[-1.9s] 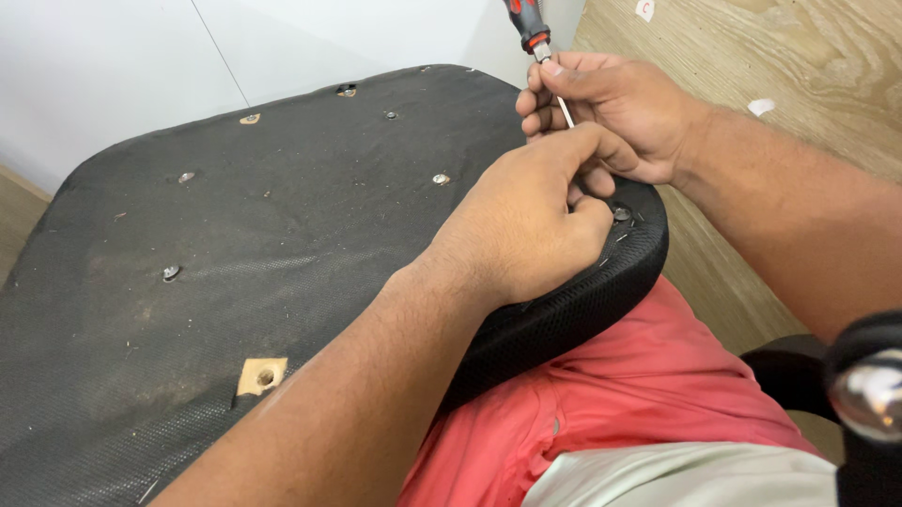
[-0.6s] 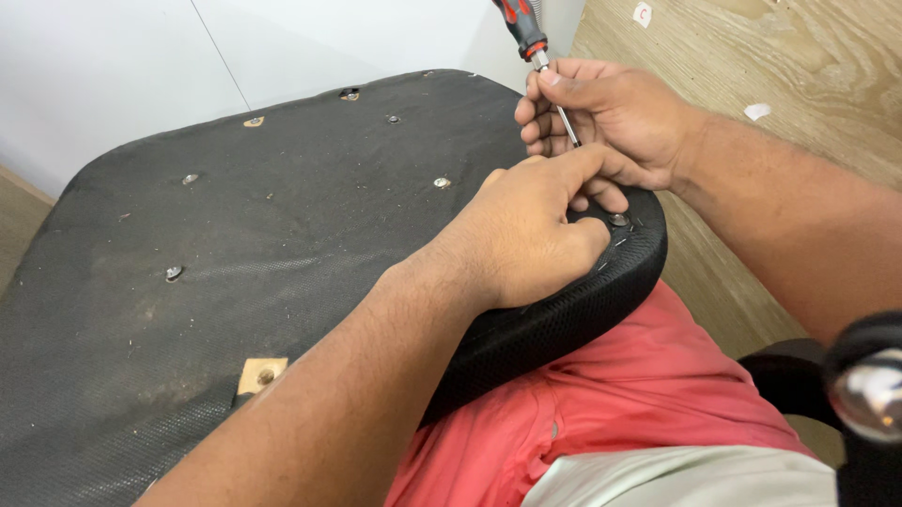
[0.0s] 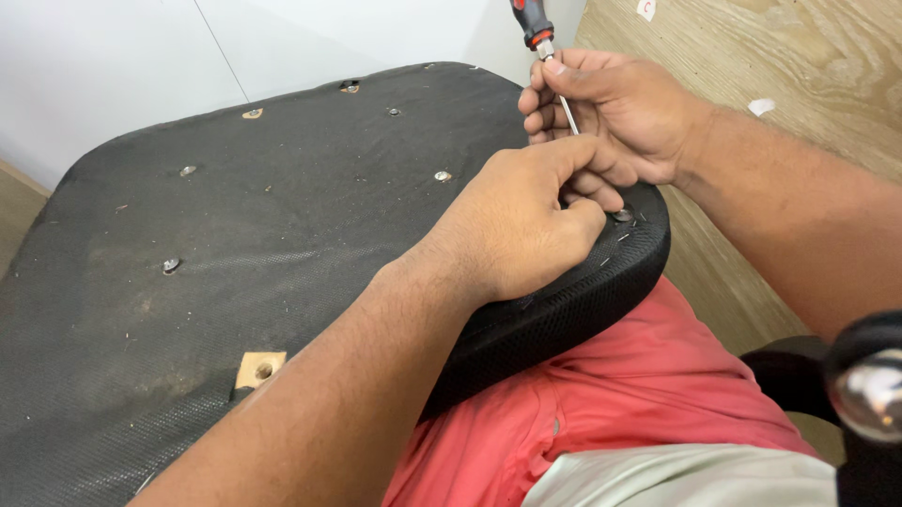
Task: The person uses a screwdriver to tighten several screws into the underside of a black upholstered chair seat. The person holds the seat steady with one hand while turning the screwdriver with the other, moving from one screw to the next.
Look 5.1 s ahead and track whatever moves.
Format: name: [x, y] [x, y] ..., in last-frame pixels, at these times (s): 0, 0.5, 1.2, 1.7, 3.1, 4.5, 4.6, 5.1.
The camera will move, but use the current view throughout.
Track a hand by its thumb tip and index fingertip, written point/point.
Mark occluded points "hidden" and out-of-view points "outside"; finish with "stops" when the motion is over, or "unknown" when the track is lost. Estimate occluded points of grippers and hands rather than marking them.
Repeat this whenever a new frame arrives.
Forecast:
red and black screwdriver: [544, 49] [568, 40] [586, 60] [624, 73] [605, 80] [611, 81] [618, 82] [599, 82]
left hand: [585, 209]/[622, 182] [578, 208]/[613, 180] [608, 137]/[605, 148] [626, 169]/[614, 179] [636, 154]/[624, 169] [638, 162]/[620, 190] [633, 168]/[617, 196] [621, 168]/[625, 177]
right hand: [552, 59]/[539, 83] [578, 54]/[559, 71] [612, 72]/[595, 101] outside/[584, 26] [639, 16]/[569, 64] [648, 15]/[590, 63] [650, 13]/[598, 67] [641, 18]/[560, 62]

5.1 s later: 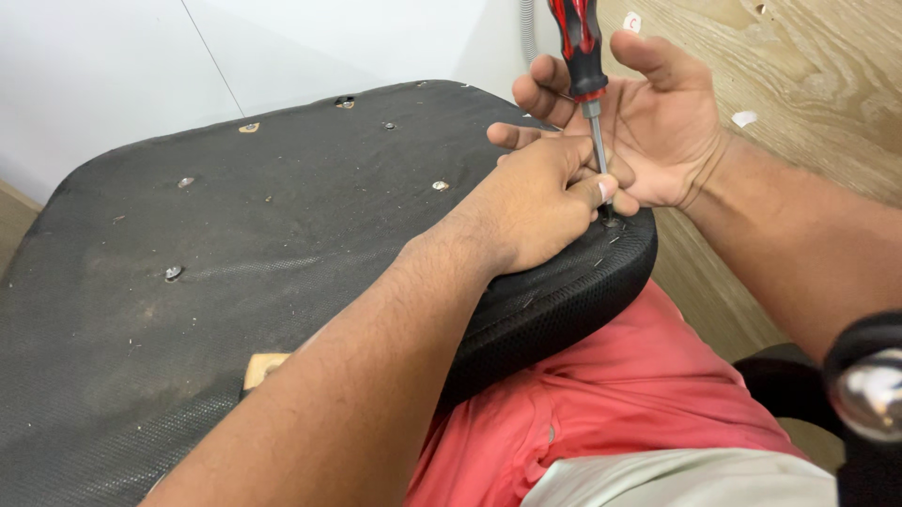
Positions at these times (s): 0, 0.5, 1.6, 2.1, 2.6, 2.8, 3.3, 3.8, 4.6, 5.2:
red and black screwdriver: [591, 103] [578, 110] [441, 68] [456, 58] [447, 63] [444, 82] [433, 79] [431, 81] [459, 77] [441, 73]
small metal screw: [440, 186] [440, 186] [417, 190] [417, 187] hidden hidden hidden [425, 187] hidden hidden
left hand: [612, 183]/[614, 191] [603, 189]/[618, 175] [430, 196]/[421, 192] [434, 200]/[424, 196] [447, 195]/[430, 196] [452, 191]/[431, 195] [455, 191]/[426, 199] [438, 160]/[440, 154] [461, 176]/[442, 182] [442, 175]/[438, 179]
right hand: [630, 45]/[554, 83] [595, 76]/[549, 98] [437, 56]/[426, 64] [453, 49]/[444, 55] [439, 66]/[425, 56] [433, 95]/[418, 64] [426, 119]/[414, 111] [435, 121]/[431, 139] [427, 121]/[403, 134] [421, 125]/[399, 132]

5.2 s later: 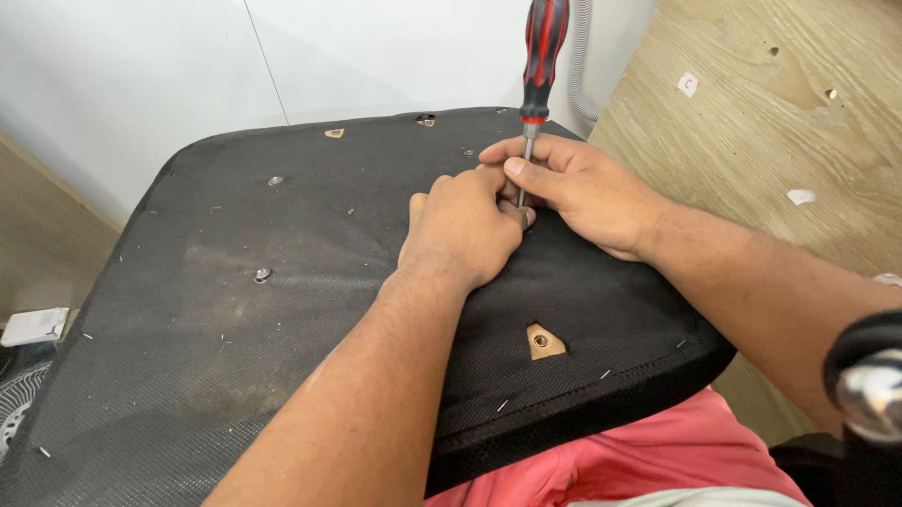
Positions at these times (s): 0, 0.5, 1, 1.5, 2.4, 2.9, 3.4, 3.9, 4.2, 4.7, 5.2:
red and black screwdriver: [534, 114] [518, 120] [535, 122] [528, 123] [529, 118] [536, 115] [535, 122] [539, 121] [557, 121] stops
left hand: [521, 211]/[512, 212] [533, 219]/[507, 213] [534, 214]/[509, 215] [534, 216]/[506, 214] [530, 224]/[504, 229] [531, 220]/[506, 216] [534, 209]/[511, 205] [529, 212]/[514, 209] [525, 213]/[515, 221] [527, 217]/[513, 220] [526, 221]/[516, 213]
right hand: [508, 162]/[481, 163] [513, 162]/[495, 165] [526, 153]/[490, 158] [516, 162]/[488, 167] [514, 159]/[488, 169] [517, 155]/[489, 165] [517, 163]/[486, 160] stops

